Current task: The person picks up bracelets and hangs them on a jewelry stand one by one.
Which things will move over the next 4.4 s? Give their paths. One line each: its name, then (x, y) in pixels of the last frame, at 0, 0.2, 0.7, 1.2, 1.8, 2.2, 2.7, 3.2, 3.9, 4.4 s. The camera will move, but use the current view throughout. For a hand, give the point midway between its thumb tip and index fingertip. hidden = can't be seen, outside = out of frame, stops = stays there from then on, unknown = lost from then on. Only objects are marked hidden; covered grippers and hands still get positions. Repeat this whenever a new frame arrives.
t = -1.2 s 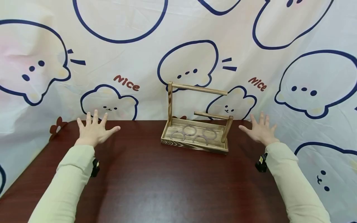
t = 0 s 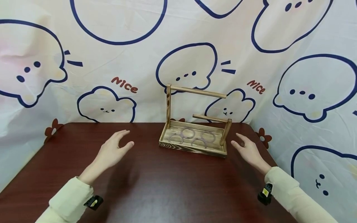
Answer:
wooden jewelry stand: (194, 133) (194, 133) (194, 133) (194, 132) (193, 133) (193, 133) (193, 133) (191, 134) (184, 138) (177, 143)
left hand: (128, 136) (133, 141) (142, 154) (145, 163) (146, 161) (153, 141) (159, 136) (158, 138) (151, 145) (143, 150)
right hand: (231, 136) (227, 141) (221, 143) (220, 142) (220, 143) (219, 141) (217, 142) (215, 143) (210, 146) (205, 150)

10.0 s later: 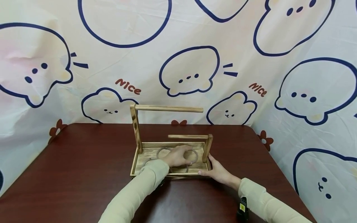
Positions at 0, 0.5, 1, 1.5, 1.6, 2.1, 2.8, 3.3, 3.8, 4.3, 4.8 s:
translucent lilac bangle: (190, 156) (192, 157) (192, 158) (192, 157) (192, 156) (193, 155) (189, 158) (185, 160) (180, 161) (173, 160) (164, 158)
left hand: (189, 156) (192, 156) (192, 157) (192, 156) (192, 155) (194, 154) (188, 156) (185, 160) (179, 160) (172, 159) (163, 157)

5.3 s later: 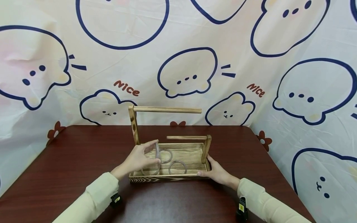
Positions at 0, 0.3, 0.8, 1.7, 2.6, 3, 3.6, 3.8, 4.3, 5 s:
translucent lilac bangle: (157, 152) (156, 146) (159, 140) (170, 138) (178, 137) (182, 136) (187, 135) (189, 135) (192, 135) (195, 141)
left hand: (156, 150) (155, 145) (158, 139) (169, 138) (177, 138) (180, 136) (186, 134) (187, 135) (191, 135) (193, 141)

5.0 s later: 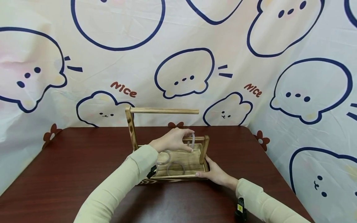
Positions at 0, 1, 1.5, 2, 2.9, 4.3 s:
left hand: (191, 141) (191, 140) (190, 134) (183, 128) (158, 137) (170, 166)

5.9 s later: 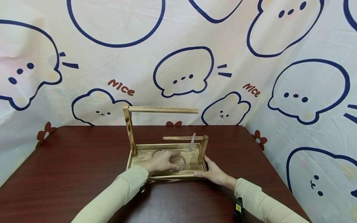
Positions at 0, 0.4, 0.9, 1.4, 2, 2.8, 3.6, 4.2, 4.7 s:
translucent lilac bangle: (177, 163) (177, 163) (177, 163) (178, 162) (176, 160) (166, 161) (159, 161) (159, 160) (155, 155)
left hand: (177, 159) (178, 163) (177, 163) (178, 162) (177, 159) (167, 158) (161, 160) (158, 159) (155, 155)

